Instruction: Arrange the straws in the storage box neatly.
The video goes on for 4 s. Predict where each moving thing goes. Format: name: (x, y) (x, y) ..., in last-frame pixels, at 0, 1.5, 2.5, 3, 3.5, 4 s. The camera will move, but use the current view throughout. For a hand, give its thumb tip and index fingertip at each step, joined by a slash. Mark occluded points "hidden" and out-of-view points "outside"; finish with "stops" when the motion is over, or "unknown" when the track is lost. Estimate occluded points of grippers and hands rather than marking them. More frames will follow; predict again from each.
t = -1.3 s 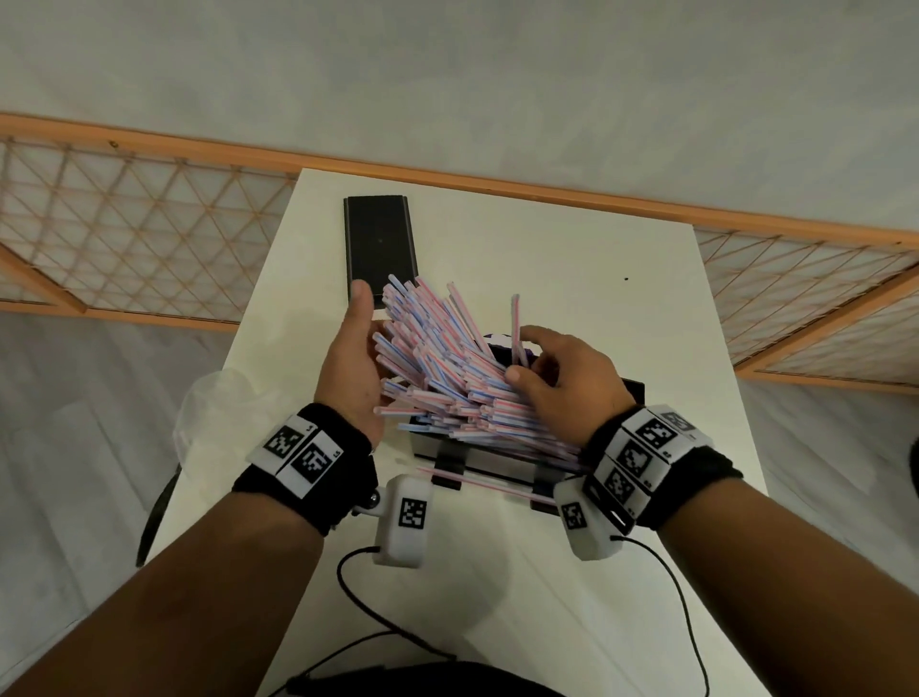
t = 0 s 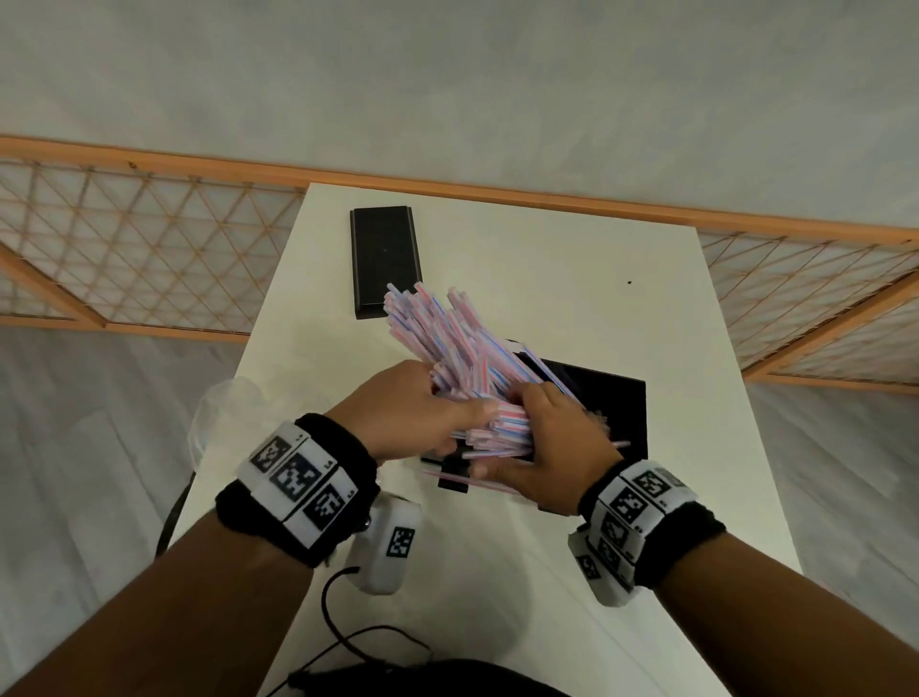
bunch of pink and blue striped straws: (467, 362) (465, 362) (465, 359) (472, 368) (469, 370) (491, 373)
left hand: (501, 403)/(496, 403) (452, 350)/(455, 374) (485, 335)/(485, 388) (482, 415)/(448, 390) (445, 437)/(409, 408) (463, 402)/(471, 410)
right hand: (474, 473)/(501, 401) (459, 432)/(505, 387) (471, 432)/(506, 381) (509, 441)/(535, 438) (507, 437)/(527, 441) (517, 412)/(533, 398)

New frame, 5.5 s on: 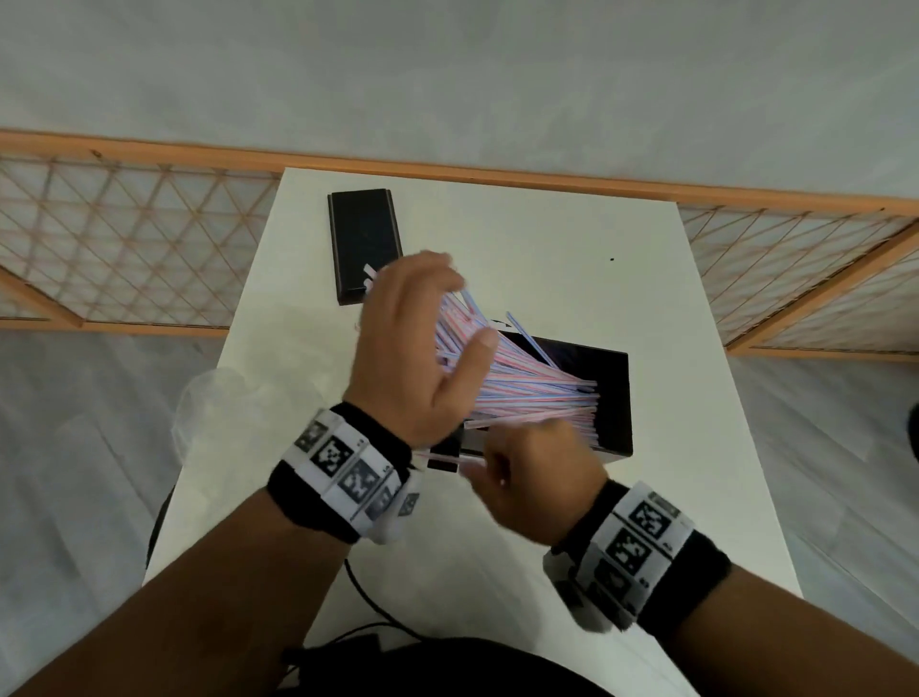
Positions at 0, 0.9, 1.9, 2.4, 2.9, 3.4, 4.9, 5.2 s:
bunch of pink and blue striped straws: (495, 371) (498, 370) (452, 354) (452, 349) (455, 350) (493, 412) (503, 395) (515, 391)
single pale striped straw: hidden hidden hidden hidden hidden hidden (507, 262) (553, 179)
left hand: (478, 323)/(453, 286) (460, 283)/(467, 291) (415, 296)/(429, 333) (426, 343)/(417, 354) (425, 317)/(341, 232) (533, 218)/(515, 130) (524, 255)/(499, 278) (576, 159)/(554, 193)
right hand: (462, 465)/(501, 474) (513, 502)/(516, 490) (465, 417)/(500, 361) (490, 392)/(521, 364) (471, 380)/(503, 347) (466, 314)/(467, 255) (495, 364)/(524, 346) (519, 293)/(510, 293)

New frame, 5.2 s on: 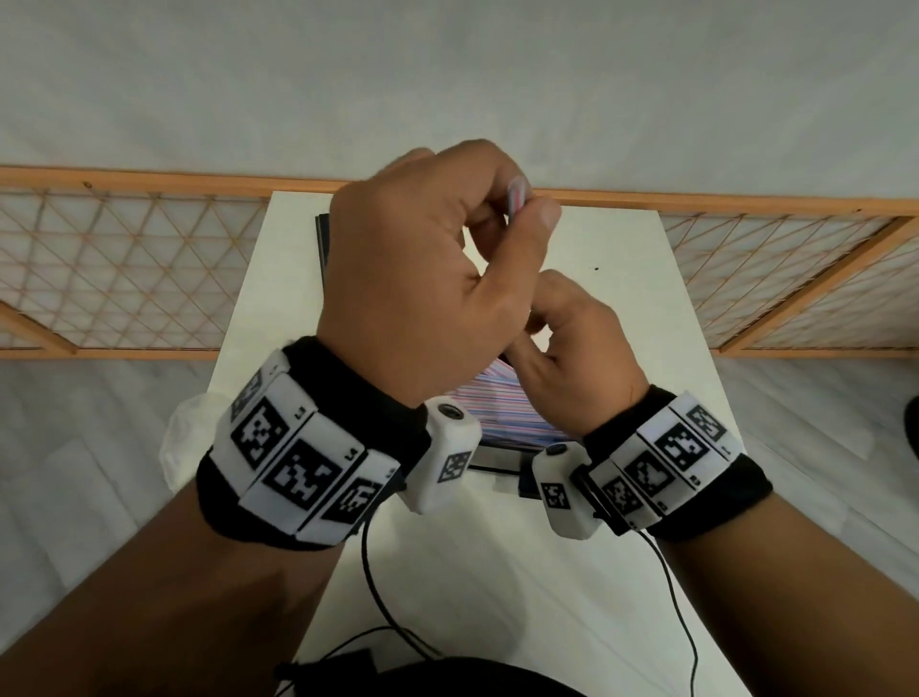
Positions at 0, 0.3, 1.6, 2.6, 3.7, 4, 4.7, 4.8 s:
bunch of pink and blue striped straws: (498, 405) (498, 405) (445, 367) (445, 362) (444, 362) (451, 364) (444, 372) (444, 371)
single pale striped straw: (515, 201) (497, 300) hidden hidden hidden hidden hidden hidden
left hand: (529, 184)/(513, 216) (526, 242)/(504, 216) (407, 332)/(392, 358) (450, 344)/(407, 338) (443, 369)/(422, 346) (460, 389)/(429, 348) (468, 451)/(449, 377) (453, 475)/(418, 439)
right hand: (492, 309)/(487, 308) (529, 345)/(528, 362) (485, 424)/(515, 390) (455, 431)/(507, 436) (482, 461)/(482, 429) (492, 480)/(493, 456) (507, 471)/(478, 455) (498, 468)/(480, 447)

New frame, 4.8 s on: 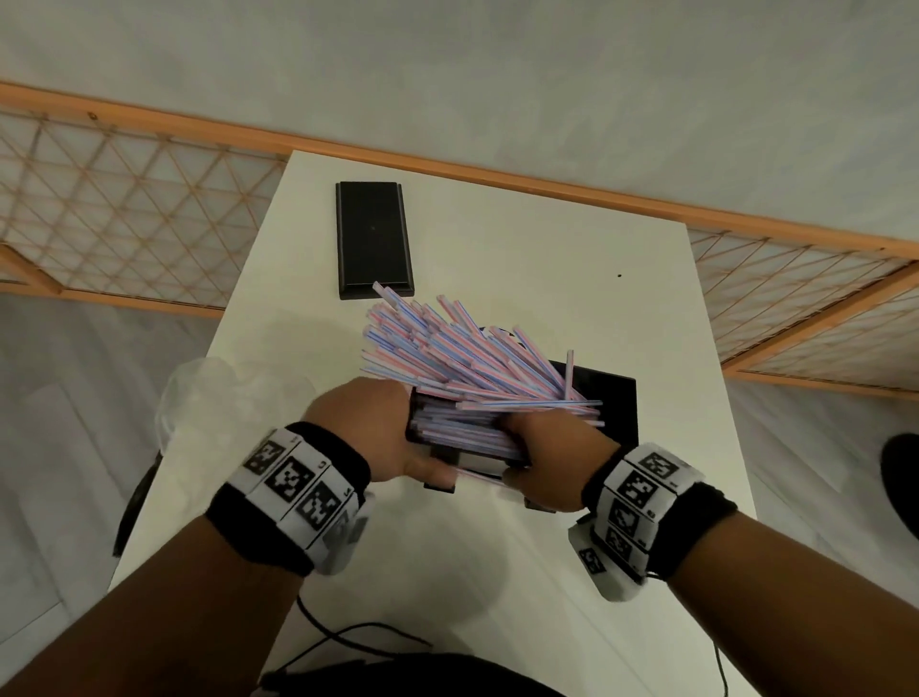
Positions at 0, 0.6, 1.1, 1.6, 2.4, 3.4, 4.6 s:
bunch of pink and blue striped straws: (467, 368) (469, 363) (470, 369) (472, 370) (479, 384) (463, 374) (492, 415)
left hand: (469, 479)/(435, 436) (524, 485)/(531, 426) (493, 481)/(503, 426) (500, 491)/(492, 424) (484, 453)/(484, 429) (370, 250)/(376, 304) (525, 223)/(481, 272)
right hand: (511, 474)/(492, 449) (523, 483)/(531, 442) (519, 479)/(530, 443) (526, 477)/(532, 449) (539, 458)/(543, 401) (486, 445)/(496, 423) (528, 340)/(522, 366)

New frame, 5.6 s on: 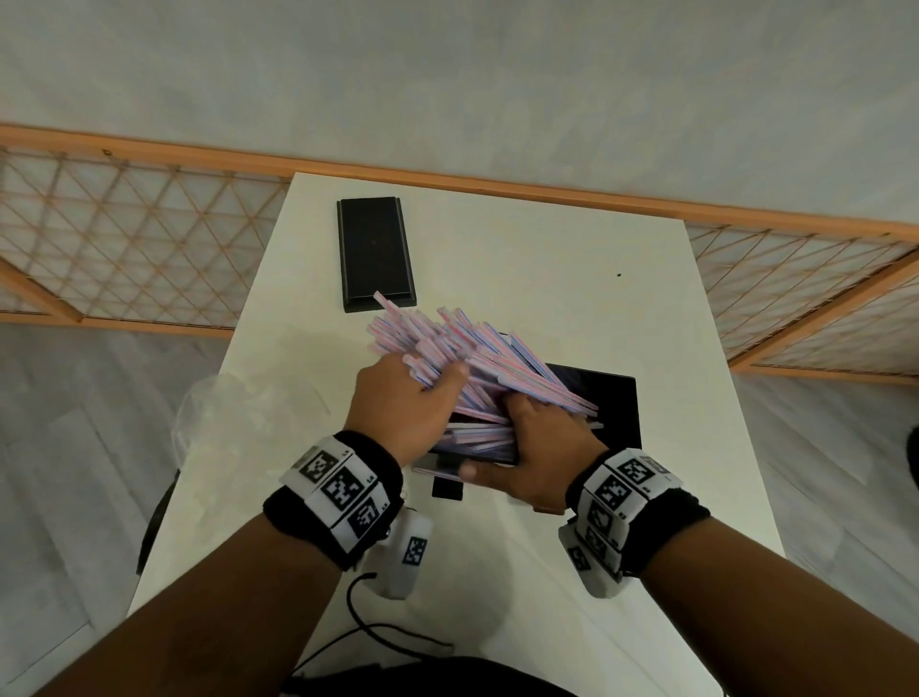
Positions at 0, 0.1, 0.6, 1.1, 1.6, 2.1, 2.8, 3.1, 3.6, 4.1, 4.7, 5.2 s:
bunch of pink and blue striped straws: (474, 374) (477, 376) (466, 379) (467, 377) (470, 376) (471, 380) (471, 380) (472, 380) (472, 385) (484, 375) (469, 366) (480, 400)
left hand: (461, 351)/(447, 376) (457, 350)/(450, 365) (413, 333)/(383, 382) (440, 342)/(417, 339) (464, 351)/(423, 351) (472, 357)/(429, 342) (467, 361)/(438, 346) (469, 356)/(437, 346) (461, 385)/(451, 373) (499, 363)/(492, 373) (493, 360)/(514, 382) (474, 313)/(478, 350)
right hand: (459, 467)/(494, 403) (463, 452)/(492, 405) (493, 490)/(501, 438) (459, 485)/(501, 427) (461, 486)/(500, 433) (485, 488)/(520, 443) (498, 498)/(495, 440) (487, 491)/(495, 447) (512, 477)/(520, 422) (534, 431)/(546, 391) (514, 424)/(507, 385) (514, 430)/(492, 397)

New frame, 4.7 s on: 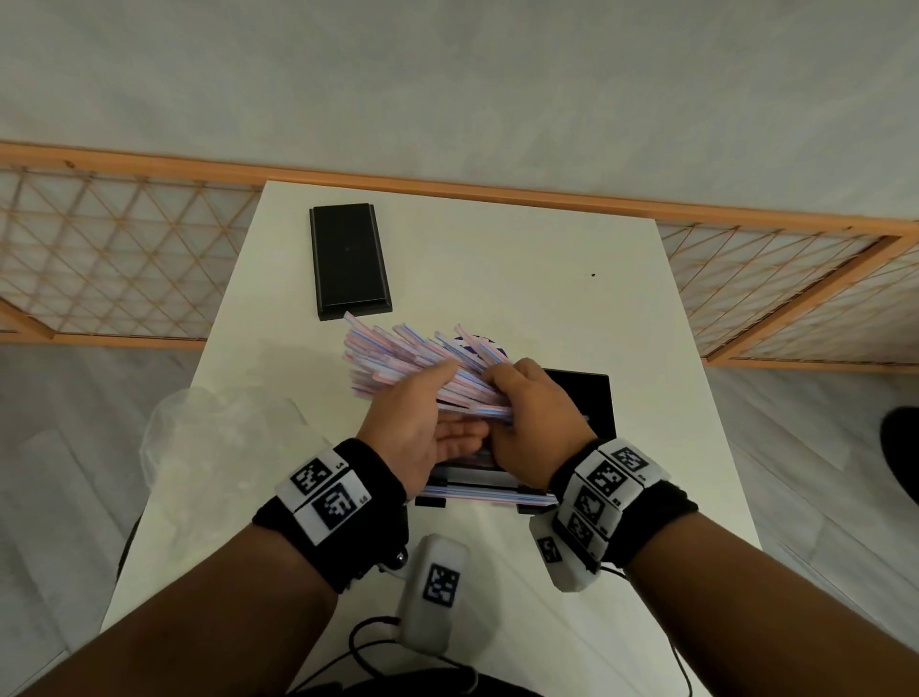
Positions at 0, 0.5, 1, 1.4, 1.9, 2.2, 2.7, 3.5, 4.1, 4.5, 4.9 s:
bunch of pink and blue striped straws: (438, 371) (447, 405) (455, 399) (480, 413) (489, 420) (475, 410) (522, 403) (467, 435) (489, 424) (453, 418) (428, 419)
left hand: (462, 364)/(483, 385) (433, 318)/(442, 355) (478, 386)/(456, 408) (460, 386)/(456, 364) (505, 424)/(442, 398) (488, 416)/(451, 412) (512, 357)/(505, 359) (471, 368)/(472, 359) (490, 358)/(502, 367) (457, 350)/(428, 346) (421, 354)/(405, 375)
right hand: (485, 427)/(479, 388) (487, 433)/(464, 401) (456, 430)/(455, 423) (466, 467)/(506, 410) (473, 483)/(507, 406) (435, 475)/(451, 412) (439, 480)/(449, 397) (444, 494)/(473, 393) (473, 458)/(491, 406) (433, 490)/(472, 385) (424, 487)/(451, 389)

